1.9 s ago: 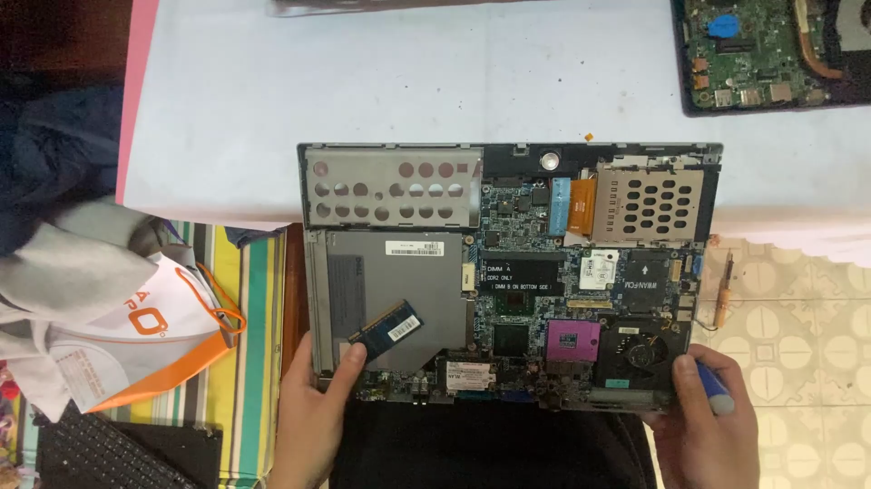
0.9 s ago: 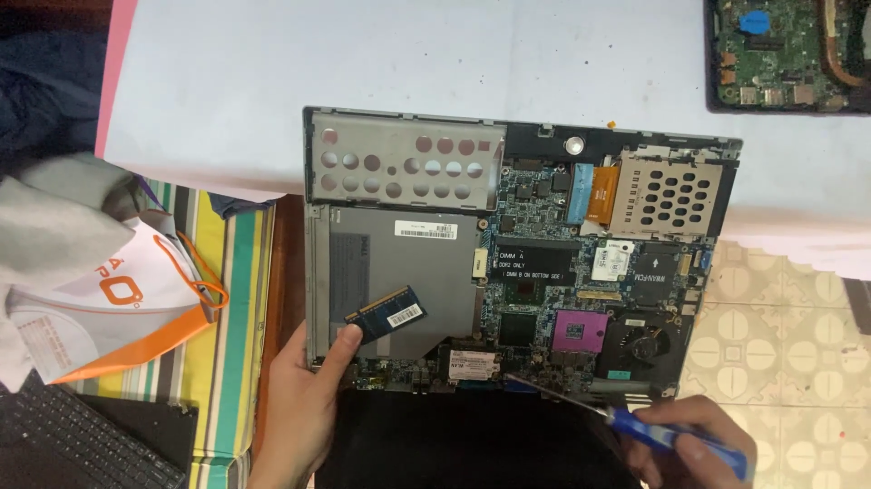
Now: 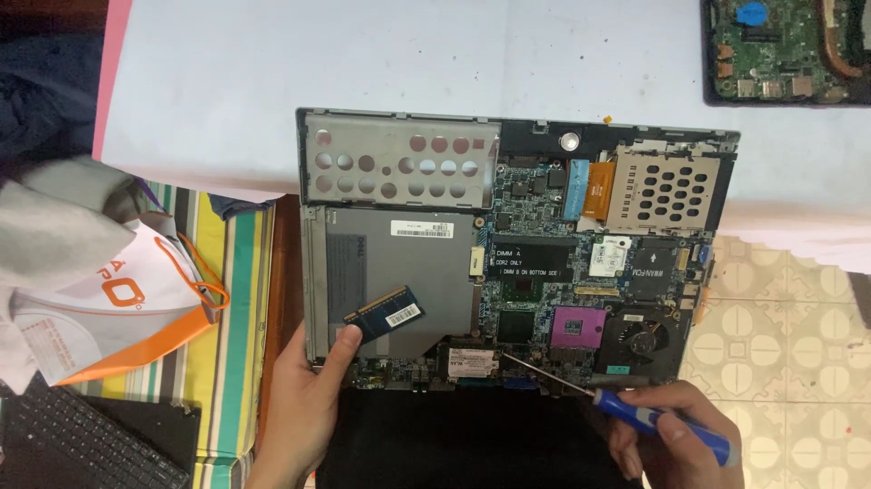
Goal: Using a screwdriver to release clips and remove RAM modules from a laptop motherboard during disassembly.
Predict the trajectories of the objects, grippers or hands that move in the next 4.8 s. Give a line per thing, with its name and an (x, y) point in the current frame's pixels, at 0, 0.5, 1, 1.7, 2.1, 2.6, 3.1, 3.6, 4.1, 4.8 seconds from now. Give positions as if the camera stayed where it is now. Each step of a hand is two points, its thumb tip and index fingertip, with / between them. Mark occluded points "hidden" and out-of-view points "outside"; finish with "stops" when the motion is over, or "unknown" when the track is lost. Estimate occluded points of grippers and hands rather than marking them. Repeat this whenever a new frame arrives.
blue-handled screwdriver: (610, 402) (611, 403) (615, 406) (613, 407) (617, 410) (617, 413) (616, 414) (608, 429) (607, 419) (609, 413)
right hand: (661, 419)/(628, 402) (666, 423)/(631, 405) (666, 424)/(632, 407) (664, 413)/(630, 406) (669, 422)/(633, 412) (663, 420)/(629, 412) (670, 423)/(632, 412) (652, 436)/(622, 429) (652, 424)/(624, 418) (653, 417)/(623, 412)

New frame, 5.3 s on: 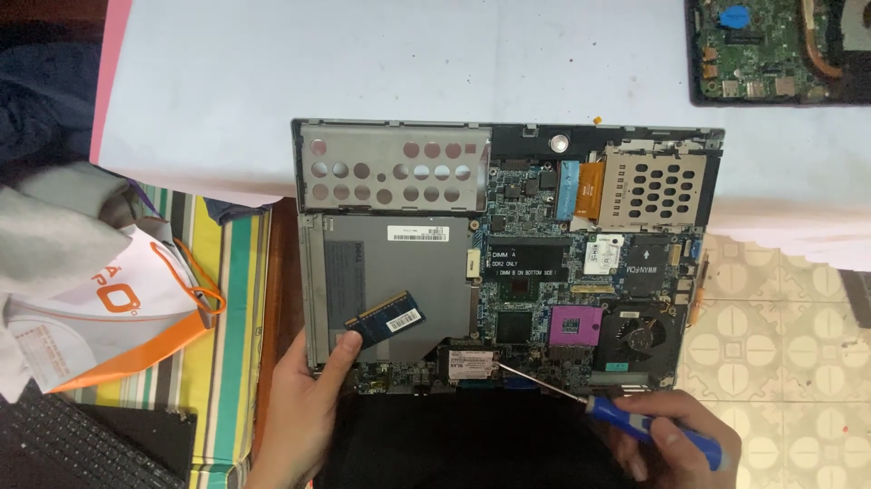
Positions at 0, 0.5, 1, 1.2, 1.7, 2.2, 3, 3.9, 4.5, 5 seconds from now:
blue-handled screwdriver: (607, 410) (602, 406) (594, 405) (583, 404) (580, 402) (580, 402) (573, 402) (562, 406) (568, 406) (574, 409)
right hand: (655, 417)/(621, 407) (645, 410)/(618, 403) (636, 411)/(611, 403) (624, 410)/(595, 402) (621, 410)/(595, 401) (620, 411)/(594, 401) (610, 415)/(587, 403) (598, 414)/(572, 404) (604, 415)/(582, 406) (608, 414)/(586, 405)

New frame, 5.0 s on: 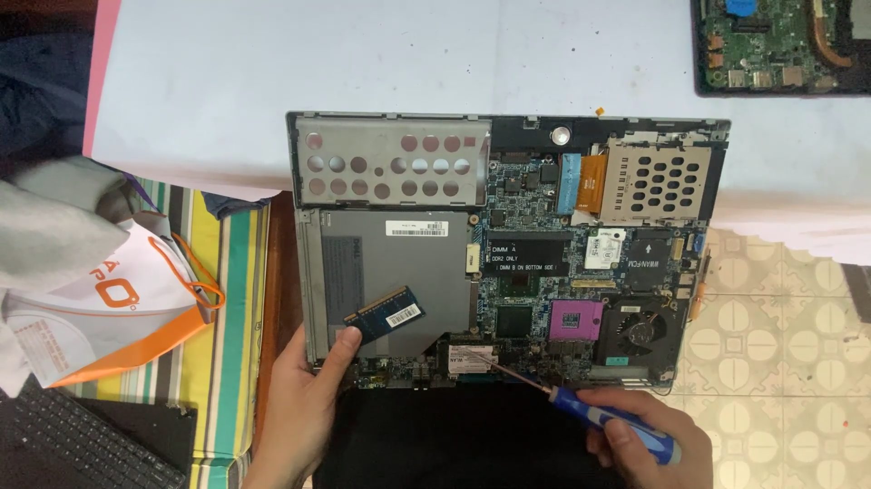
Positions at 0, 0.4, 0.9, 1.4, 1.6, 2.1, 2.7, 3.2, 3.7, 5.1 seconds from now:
blue RAM module: (384, 314) (384, 314) (390, 316) (406, 337) (406, 337) (426, 340) (436, 345) (460, 358) (469, 366) (467, 365)
blue-handled screwdriver: (573, 405) (563, 400) (559, 404) (545, 391) (537, 390) (549, 388) (550, 385) (537, 392) (526, 392) (507, 414)
left hand: (350, 330)/(355, 319) (351, 331)/(355, 325) (355, 332)/(355, 316) (372, 339)/(335, 309) (368, 339)/(323, 303) (379, 346)/(314, 297) (374, 343)/(296, 291) (402, 359)/(306, 288) (411, 365)/(320, 292) (348, 343)/(339, 316)
right hand: (607, 410)/(584, 401) (599, 412)/(575, 401) (593, 417)/(569, 404) (575, 432)/(564, 379) (568, 430)/(552, 385) (578, 421)/(565, 386) (578, 416)/(568, 385) (564, 422)/(555, 388) (554, 411)/(540, 384) (514, 411)/(491, 370)

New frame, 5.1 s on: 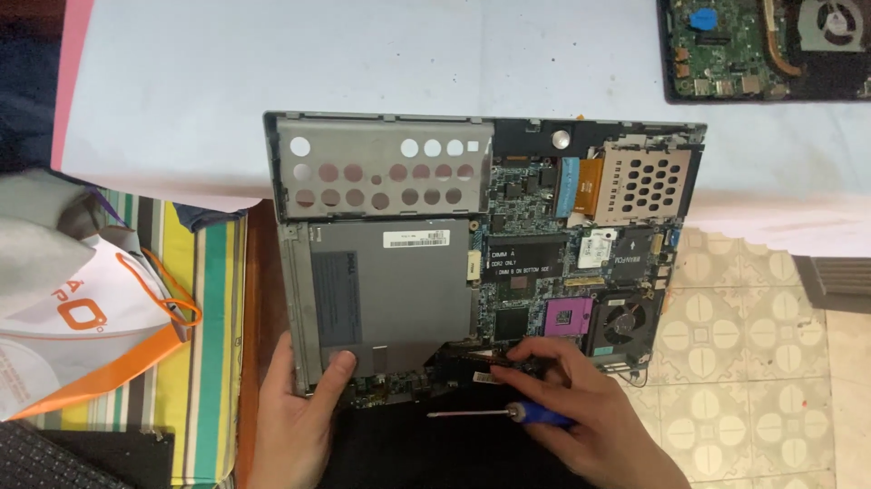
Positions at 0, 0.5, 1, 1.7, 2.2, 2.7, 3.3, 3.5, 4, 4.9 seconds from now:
open laptop chassis with motherboard and pink CPU socket: (480, 254) (487, 257) (486, 259) (490, 268) (485, 281) (506, 307) (517, 328) (509, 321) stops
blue RAM module: (470, 367) (532, 344) (611, 307) (677, 311) (608, 332) (602, 350) (579, 351) (581, 345) (588, 339) (589, 338)
blue-handled screwdriver: (512, 413) (608, 368) (723, 344) (802, 353) (691, 358) (674, 405) (621, 404) (630, 400) (638, 392) (647, 390)
left hand: (347, 351)/(334, 325) (345, 347)/(338, 317) (351, 347)/(344, 317) (351, 343)/(359, 316) (355, 354)/(357, 323) (360, 385)/(357, 350) (368, 391)/(359, 351) (362, 393)/(354, 354) (383, 403)/(367, 355) (394, 425)/(370, 369)
right hand: (518, 410)/(494, 370) (560, 358)/(555, 339) (642, 327)/(647, 343) (714, 330)/(724, 350) (710, 345)/(723, 363) (691, 352)/(707, 370) (683, 354)/(698, 367) (679, 349)/(693, 358) (674, 345)/(690, 353) (653, 346)/(668, 347)

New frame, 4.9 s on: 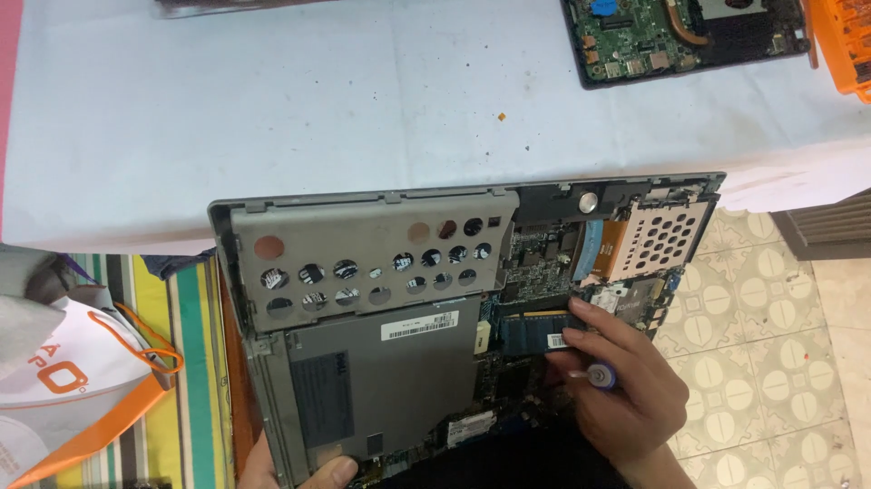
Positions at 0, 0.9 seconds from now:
blue RAM module: (536, 333) (556, 330)
blue-handled screwdriver: (595, 376) (663, 334)
right hand: (596, 332)/(609, 331) (575, 344)/(587, 340)

